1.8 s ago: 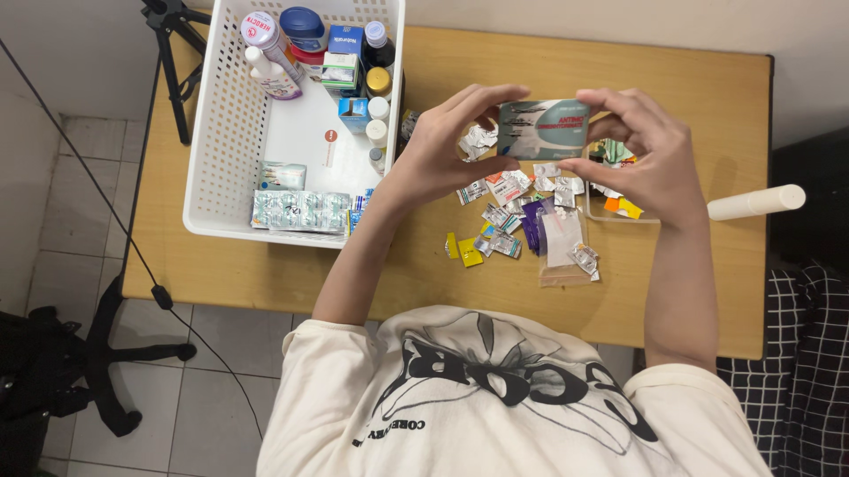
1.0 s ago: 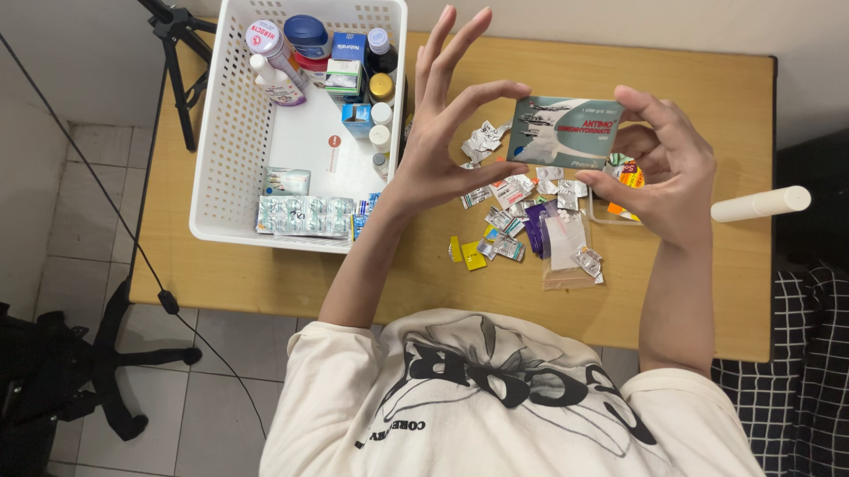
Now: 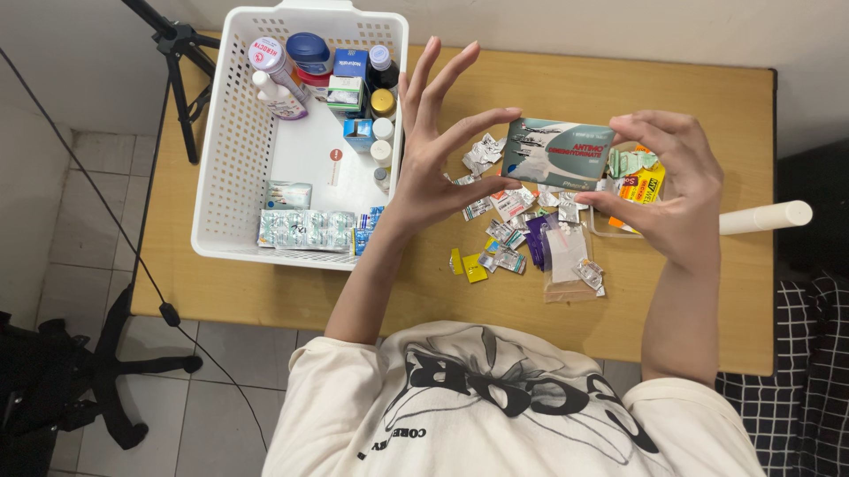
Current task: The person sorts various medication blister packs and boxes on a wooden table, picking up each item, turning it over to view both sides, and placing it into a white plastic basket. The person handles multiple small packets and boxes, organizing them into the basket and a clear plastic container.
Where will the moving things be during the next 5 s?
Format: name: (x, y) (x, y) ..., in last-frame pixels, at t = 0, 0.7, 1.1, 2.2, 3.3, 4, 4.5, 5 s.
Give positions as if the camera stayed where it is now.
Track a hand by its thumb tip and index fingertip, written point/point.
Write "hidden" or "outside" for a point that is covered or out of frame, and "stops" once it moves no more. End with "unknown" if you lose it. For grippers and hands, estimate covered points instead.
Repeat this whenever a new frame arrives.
teal Antimo medicine packet: (557, 154) (561, 159) (564, 167) (575, 146) (575, 164) (436, 145) (287, 181) (298, 201)
left hand: (519, 187)/(516, 120) (529, 196)/(517, 126) (552, 206)/(552, 125) (529, 185)/(538, 107) (533, 207)/(538, 116) (408, 160)/(397, 174) (236, 126)/(237, 114) (224, 140)/(226, 128)
right hand: (579, 198)/(619, 127) (583, 199)/(622, 131) (552, 203)/(570, 130) (592, 192)/(647, 122) (598, 212)/(655, 141) (474, 171)/(492, 133) (312, 171)/(309, 159) (324, 202)/(316, 188)

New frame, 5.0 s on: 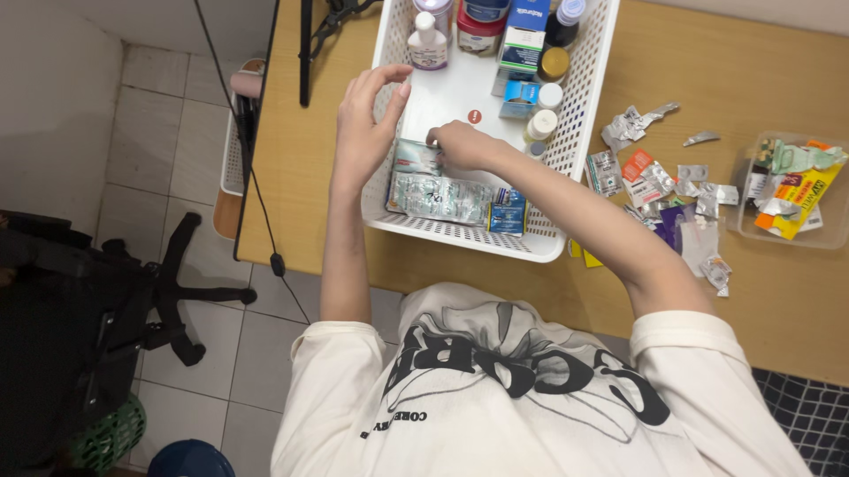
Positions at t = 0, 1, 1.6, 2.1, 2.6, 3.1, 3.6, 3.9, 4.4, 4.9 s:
torn silver and yellow foil strip: hidden hidden (619, 147) (665, 142) (809, 137) outside outside outside (823, 143) (770, 158)
blue foil wrapper: hidden (571, 115) (622, 148) (639, 145) (669, 139) stops
clear plastic container of wrappers: (792, 189) (792, 189) (792, 189) (792, 189) (792, 189) (792, 189) (792, 189) (792, 189) (792, 189) (770, 183)
left hand: (405, 88)/(405, 74) (541, 112)/(541, 92) (652, 136)/(655, 116) (696, 140)/(696, 101) (724, 115)/(717, 121) (768, 106)/(768, 104) (787, 96)/(781, 89) (782, 109)/(801, 95) (717, 141)/(731, 119) (630, 159)/(647, 130)
right hand: (440, 161)/(432, 145) (566, 139)/(562, 116) (604, 152)/(622, 121) (659, 138)/(662, 130) (797, 152)/(799, 117) (832, 163)/outside outside outside (805, 173)/(818, 147) (810, 209)/(831, 186)

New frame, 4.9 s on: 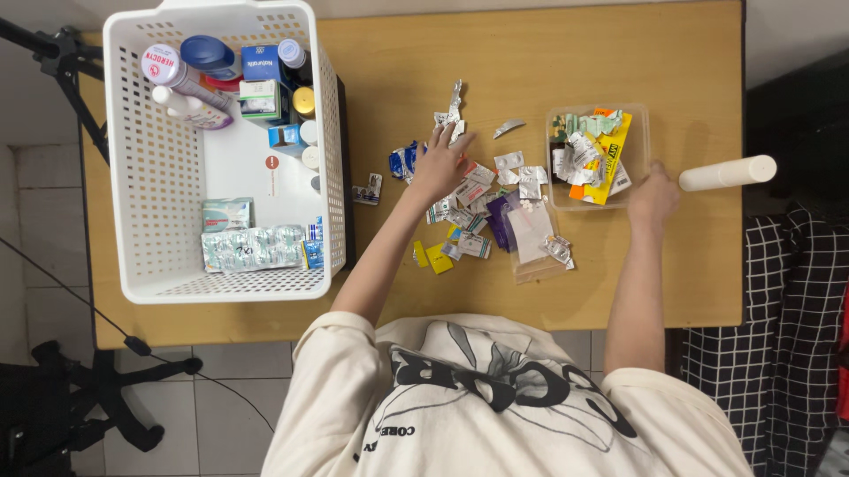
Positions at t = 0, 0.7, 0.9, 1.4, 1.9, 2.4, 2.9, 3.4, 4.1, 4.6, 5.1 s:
larger zip bag with white paper: (533, 238) (533, 238) (533, 238) (554, 220) (509, 184) (438, 154) (493, 150) (458, 193) (469, 211) (477, 199) (481, 221)
small pill bag marked 2x1: hidden hidden hidden hidden (515, 192) (561, 160) (562, 145) (539, 113) (489, 114) (529, 111) (504, 121)
clear plastic container of wrappers: (598, 156) (577, 141) stops
left hand: (468, 162)/(474, 130) (457, 215)/(462, 151) (459, 219)/(462, 155) (470, 191)/(467, 152) (485, 207)/(484, 185) (444, 121)/(437, 92) (479, 130)/(472, 123) (464, 143)/(461, 130) (469, 165)/(490, 152) (483, 158)/(492, 141) (482, 178)/(470, 151)
right hand: (644, 172)/(657, 146) (612, 161)/(629, 137) (580, 153)/(588, 135) (513, 216)/(511, 207) (551, 152)/(552, 143) (571, 151)/(588, 131) (570, 132)/(564, 119) (574, 124)/(556, 117) (505, 160)/(505, 149) (518, 156)/(526, 146) (517, 163)/(526, 149)

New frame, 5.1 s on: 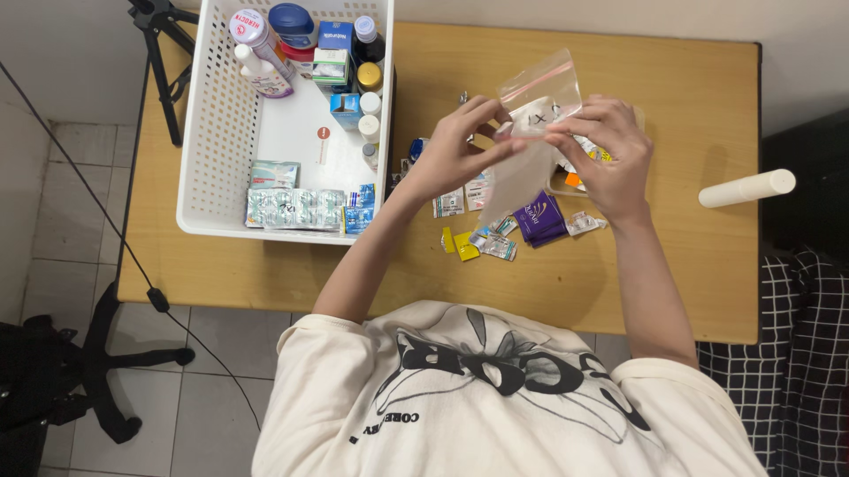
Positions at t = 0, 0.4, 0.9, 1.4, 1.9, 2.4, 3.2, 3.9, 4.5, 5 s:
larger zip bag with white paper: (519, 176) (512, 132) (492, 160) (514, 178) (504, 175) (482, 143) (525, 140) (528, 139) (510, 143) (493, 154)
small pill bag marked 2x1: (543, 98) (667, 76) (626, 64) (526, 94) (536, 116) (597, 74) (583, 66) (512, 76) (525, 80) (524, 100)
left hand: (517, 150)/(507, 128) (486, 129)/(481, 125) (481, 144)/(483, 132) (519, 143)/(518, 124) (501, 153)/(506, 125) (469, 123)/(466, 113) (510, 147)/(514, 129) (511, 148)/(510, 140) (497, 137)/(501, 128) (498, 119)/(501, 108)
right hand: (551, 138)/(560, 124) (675, 93)/(716, 46) (623, 112)/(671, 39) (533, 151)/(584, 87) (544, 136)/(547, 123) (645, 68)/(606, 43) (616, 49)/(585, 39) (537, 85)/(523, 73) (549, 133)/(551, 94) (528, 144)/(534, 121)

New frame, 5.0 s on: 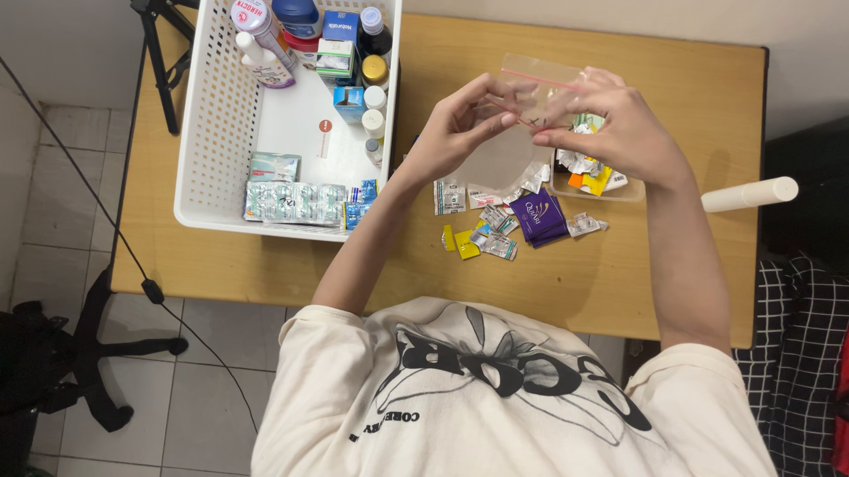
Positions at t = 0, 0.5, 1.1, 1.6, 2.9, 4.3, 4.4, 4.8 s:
larger zip bag with white paper: (503, 154) (504, 148) (501, 145) (515, 119) (518, 142) (538, 117) (525, 128) (478, 104)
small pill bag marked 2x1: (537, 99) (520, 116) (502, 156) (512, 125) hidden (532, 139) (525, 146) (477, 127)
left hand: (509, 118)/(512, 106) (509, 109)/(509, 97) (507, 104)/(505, 89) (502, 101)/(498, 89) (525, 137)/(519, 124) (495, 130)/(510, 89) (481, 117)/(506, 85) (426, 88)/(444, 49)
right hand: (539, 145)/(546, 122) (547, 89)/(553, 74) (544, 122)/(545, 109) (557, 109)/(562, 99) (538, 136)/(546, 126) (560, 172)/(593, 91) (561, 175)/(589, 97) (510, 157)/(519, 110)

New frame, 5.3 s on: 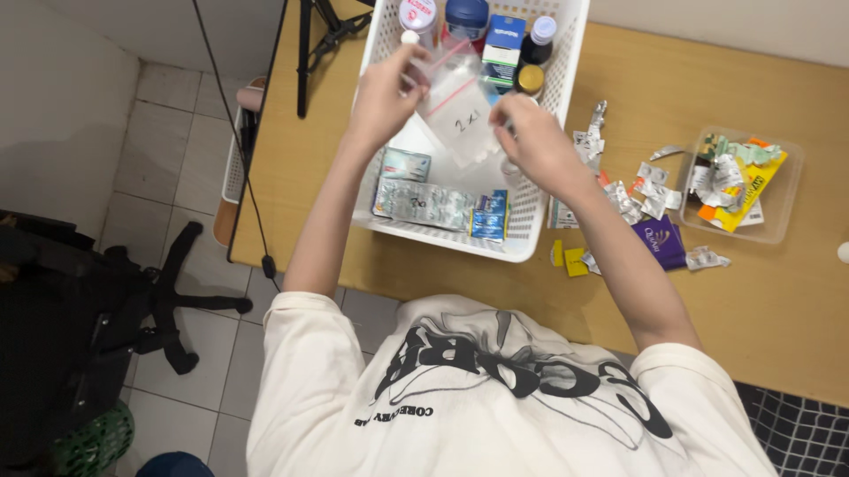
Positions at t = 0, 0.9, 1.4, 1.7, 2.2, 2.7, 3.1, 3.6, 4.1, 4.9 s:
larger zip bag with white paper: (458, 109) (439, 141) (436, 136) (438, 130) (434, 131) (462, 116) stops
small pill bag marked 2x1: (463, 122) (443, 147) (440, 139) (442, 132) (438, 132) (466, 116) stops
silver blister strip with green stripe: (562, 212) (562, 212) (562, 212) (562, 212) (562, 212) (562, 212) (580, 200) (647, 143) (723, 130) (758, 115)
left hand: (422, 91)/(425, 58) (413, 108)/(413, 78) (416, 140)/(415, 139) (416, 153)/(415, 148) (412, 129)/(426, 103) (540, 122)/(551, 89) (571, 137)/(584, 110) (638, 153)/(641, 120) (695, 113)/(688, 100) (711, 134)/(711, 112)
right hand: (500, 131)/(499, 120) (475, 158)/(473, 154) (466, 176)/(451, 159) (474, 178)/(462, 154) (509, 123)/(499, 111) (602, 200)/(599, 179) (584, 215)/(588, 171) (657, 168)/(659, 154) (722, 168)/(710, 176) (774, 163)/(802, 148)

